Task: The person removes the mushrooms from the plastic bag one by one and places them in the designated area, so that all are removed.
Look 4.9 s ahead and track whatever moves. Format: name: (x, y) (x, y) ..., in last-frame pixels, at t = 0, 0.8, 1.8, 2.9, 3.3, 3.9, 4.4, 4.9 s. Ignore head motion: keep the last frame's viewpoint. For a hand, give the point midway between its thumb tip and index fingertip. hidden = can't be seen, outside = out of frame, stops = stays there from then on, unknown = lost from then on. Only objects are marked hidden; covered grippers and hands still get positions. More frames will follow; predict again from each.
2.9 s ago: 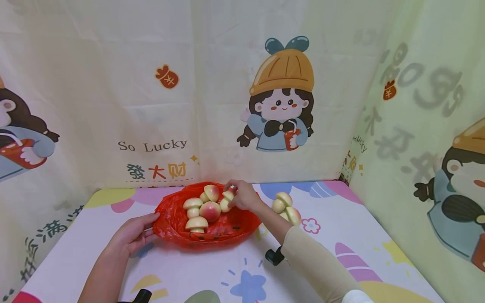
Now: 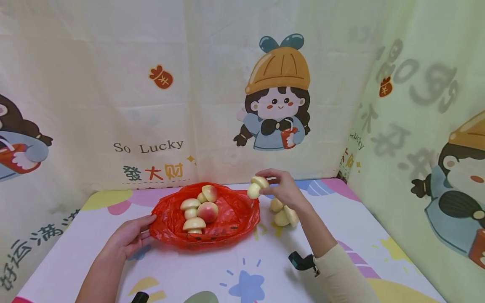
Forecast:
small cream toy mushroom: (257, 187) (272, 184) (290, 184) (299, 192) (297, 196) stops
right hand: (257, 184) (274, 180) (292, 179) (300, 189) (300, 193) (298, 195) stops

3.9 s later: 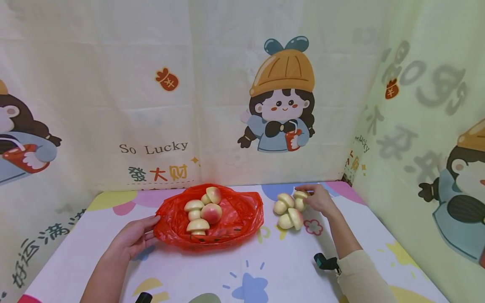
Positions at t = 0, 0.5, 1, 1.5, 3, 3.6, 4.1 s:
right hand: (302, 197) (301, 197) (300, 198) (300, 197) (266, 184) (247, 184) (229, 189)

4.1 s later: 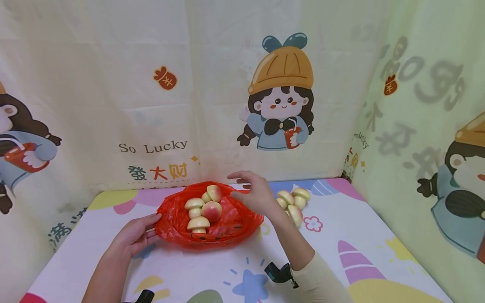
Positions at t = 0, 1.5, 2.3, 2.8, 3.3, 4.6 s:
right hand: (228, 187) (194, 213) (190, 228) (190, 233) (190, 236) (191, 238)

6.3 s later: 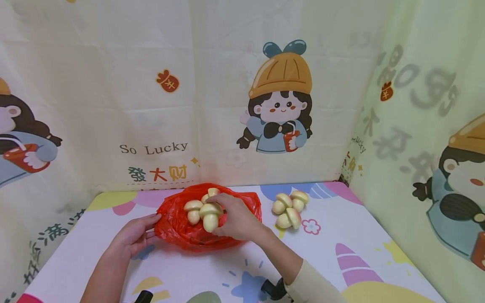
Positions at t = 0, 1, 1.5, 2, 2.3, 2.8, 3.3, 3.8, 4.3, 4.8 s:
large cream toy mushroom: (210, 217) (247, 201) (270, 194) (288, 192) (297, 190) (307, 192) (314, 200) (312, 207) (311, 211) (310, 211)
right hand: (206, 218) (244, 202) (267, 196) (286, 193) (295, 191) (305, 192) (312, 202) (312, 210) (311, 215) (310, 215)

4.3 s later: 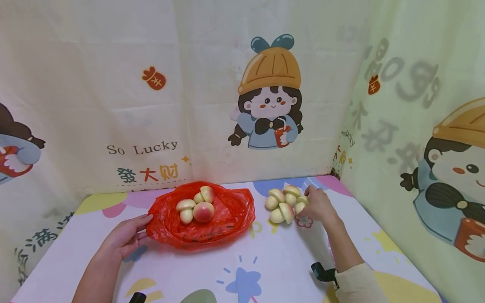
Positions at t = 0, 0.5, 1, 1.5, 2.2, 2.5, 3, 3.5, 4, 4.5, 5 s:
right hand: (303, 209) (302, 210) (301, 209) (301, 208) (301, 198) (298, 194) (286, 191) (260, 196) (240, 195) (225, 199) (210, 201)

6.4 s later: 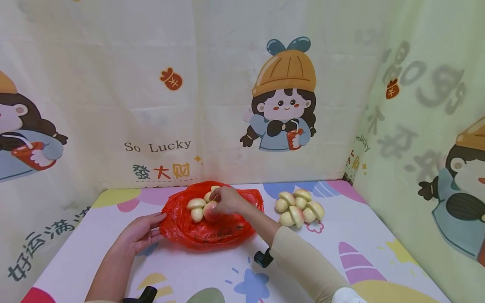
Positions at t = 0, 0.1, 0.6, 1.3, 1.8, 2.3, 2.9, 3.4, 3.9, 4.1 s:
pink-capped toy mushroom: (213, 211) (213, 212) (213, 212) (213, 212) (213, 212) (215, 208) (228, 207) (242, 208) (256, 211) (262, 212)
right hand: (209, 208) (209, 208) (209, 209) (208, 210) (210, 209) (212, 207) (224, 207) (239, 209) (254, 212) (261, 213)

